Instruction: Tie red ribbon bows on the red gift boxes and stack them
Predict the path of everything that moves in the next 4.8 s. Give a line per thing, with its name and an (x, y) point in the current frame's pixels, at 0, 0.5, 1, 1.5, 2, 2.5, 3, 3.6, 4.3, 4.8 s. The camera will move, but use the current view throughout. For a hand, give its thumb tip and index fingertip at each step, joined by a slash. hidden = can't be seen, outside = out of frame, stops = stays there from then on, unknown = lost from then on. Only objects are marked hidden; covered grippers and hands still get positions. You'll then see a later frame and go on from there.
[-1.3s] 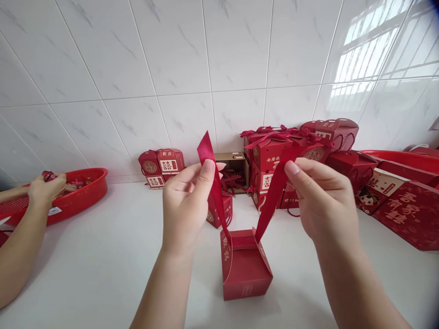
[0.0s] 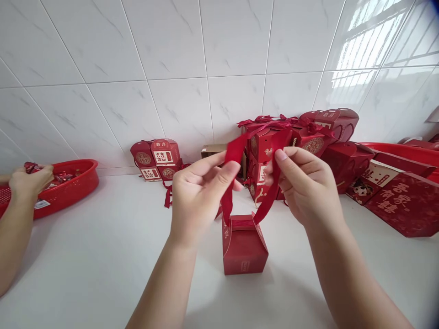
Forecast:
red gift box: (244, 247) (246, 248) (245, 249) (246, 257) (243, 247) (244, 247) (244, 246) (243, 245) (234, 262) (241, 280)
red satin ribbon: (241, 222) (248, 193) (243, 190) (244, 183) (241, 228) (241, 231) (241, 230) (241, 229) (235, 239) (238, 253)
left hand: (240, 160)/(235, 149) (266, 183)/(230, 143) (240, 174)/(236, 158) (235, 171)/(230, 147) (167, 227)/(177, 225) (196, 231)/(199, 229) (234, 232)/(225, 229) (217, 243)/(219, 248) (230, 228)/(230, 255) (209, 255)/(235, 252)
right hand: (278, 153)/(272, 159) (260, 186)/(243, 182) (256, 179)/(243, 184) (263, 181)/(247, 176) (320, 228)/(320, 234) (290, 226)/(286, 220) (250, 230)/(255, 217) (273, 229)/(285, 243) (237, 238)/(237, 248) (246, 231)/(249, 242)

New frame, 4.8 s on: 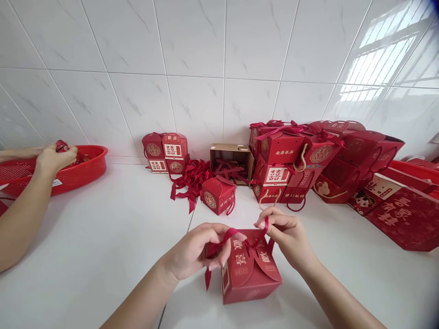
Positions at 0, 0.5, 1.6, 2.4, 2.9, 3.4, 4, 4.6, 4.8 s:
red gift box: (250, 267) (257, 263) (246, 273) (246, 266) (246, 266) (246, 263) (244, 260) (259, 256) (278, 227)
red satin ribbon: (248, 242) (253, 240) (248, 248) (243, 245) (244, 244) (245, 244) (245, 242) (256, 236) (278, 210)
left hand: (221, 241)/(245, 241) (233, 243)/(247, 237) (238, 252)/(244, 254) (220, 239)/(215, 245) (233, 233)/(214, 247) (232, 231)/(213, 244) (233, 238)/(211, 245) (238, 236)/(230, 216) (237, 236)/(230, 216)
right hand: (258, 223)/(258, 234) (258, 235)/(259, 244) (255, 258)/(265, 263) (266, 255)/(277, 261) (269, 255)/(280, 262) (274, 249)/(283, 259) (273, 247)/(286, 253) (279, 276)/(262, 236) (292, 234)/(282, 208)

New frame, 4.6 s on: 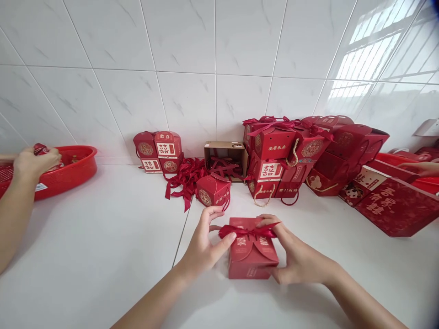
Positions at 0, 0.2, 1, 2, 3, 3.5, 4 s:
red gift box: (252, 249) (271, 221) (274, 201) (267, 197) stops
red satin ribbon: (250, 231) (272, 205) (274, 188) (279, 187) stops
red gift box with cord handles: (213, 191) (213, 191) (213, 191) (225, 218) (220, 241) (220, 241) (224, 229)
red satin ribbon: hidden hidden hidden (187, 201) (228, 185) (287, 209) hidden
left hand: (233, 232)/(224, 213) (232, 232)/(225, 212) (222, 229)/(213, 211) (198, 219)/(195, 217) (233, 187)/(244, 166) (205, 228)/(237, 210) (231, 225)/(225, 222)
right hand: (273, 269)/(256, 230) (286, 228)/(276, 203) (279, 215)/(274, 197) (242, 221)/(220, 191) (232, 186)/(235, 147) unknown

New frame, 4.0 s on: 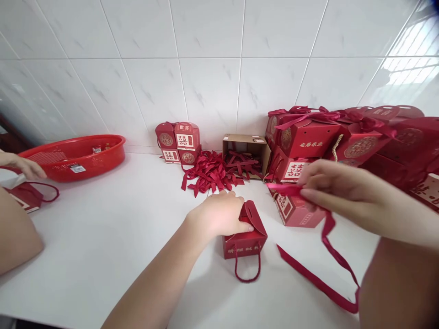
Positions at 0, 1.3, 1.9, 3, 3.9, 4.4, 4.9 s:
red gift box with cord handles: (244, 234) (246, 235) (249, 230) (247, 225) (250, 236) (248, 233) (254, 256)
red satin ribbon: hidden (301, 237) (280, 235) (281, 230) (269, 231) (241, 210) (259, 240)
left hand: (250, 227)/(242, 222) (253, 211)/(254, 214) (248, 179)/(242, 187) (232, 199)/(235, 201) (242, 200)/(231, 211) (197, 159)/(192, 148) (240, 243)/(230, 244)

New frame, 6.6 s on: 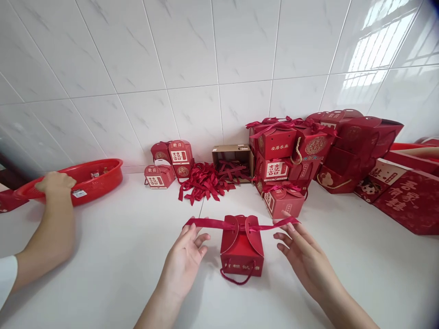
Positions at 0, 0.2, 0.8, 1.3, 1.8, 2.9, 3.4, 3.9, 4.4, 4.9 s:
red gift box with cord handles: (241, 247) (241, 247) (241, 247) (241, 247) (245, 252) (249, 256) (250, 257) (250, 257) (250, 257) (246, 247)
red satin ribbon: (241, 227) (242, 228) (244, 226) (245, 224) (245, 221) (247, 222) (239, 182) (242, 187) (238, 189) (243, 233)
left hand: (197, 226)/(197, 226) (193, 223)/(193, 217) (177, 208)/(180, 204) (209, 174)/(211, 168) (221, 154)/(224, 148) (230, 162)/(230, 155) (245, 176)/(229, 156) (240, 184)/(237, 162) (233, 182)/(228, 160) (176, 242)/(179, 233)
right hand: (289, 226)/(283, 224) (287, 222)/(286, 221) (292, 216)/(290, 218) (289, 161)/(274, 171) (265, 152)/(271, 175) (257, 143)/(255, 154) (243, 190)/(232, 171) (251, 181)/(238, 188) (259, 186)/(237, 182) (315, 231)/(311, 237)

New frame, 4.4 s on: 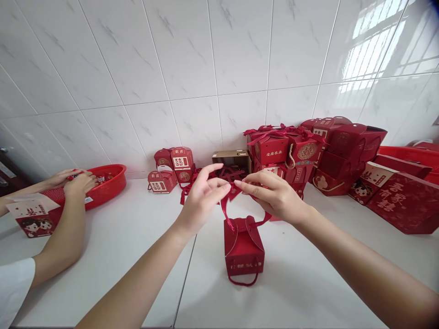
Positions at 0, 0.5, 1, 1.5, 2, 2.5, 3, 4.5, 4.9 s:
red gift box with cord handles: (244, 248) (243, 245) (245, 244) (244, 245) (253, 253) (247, 263) (240, 255) (328, 252) (314, 207)
red satin ribbon: (234, 191) (241, 233) (243, 232) (241, 234) (246, 234) (245, 238) (238, 239) (328, 235) (312, 192)
left hand: (230, 185)/(225, 166) (179, 242)/(182, 234) (232, 234)/(226, 234) (221, 245)/(217, 257) (239, 235)/(247, 227) (237, 244)/(254, 243) (219, 233)/(223, 238) (236, 240)/(240, 245) (235, 238)/(237, 249)
right hand: (252, 188)/(233, 186) (307, 230)/(304, 236) (254, 222)/(258, 221) (268, 235)/(284, 244) (247, 230)/(253, 239) (251, 247)/(254, 248) (264, 248)/(270, 247) (342, 261)/(325, 232) (316, 210)/(310, 191)

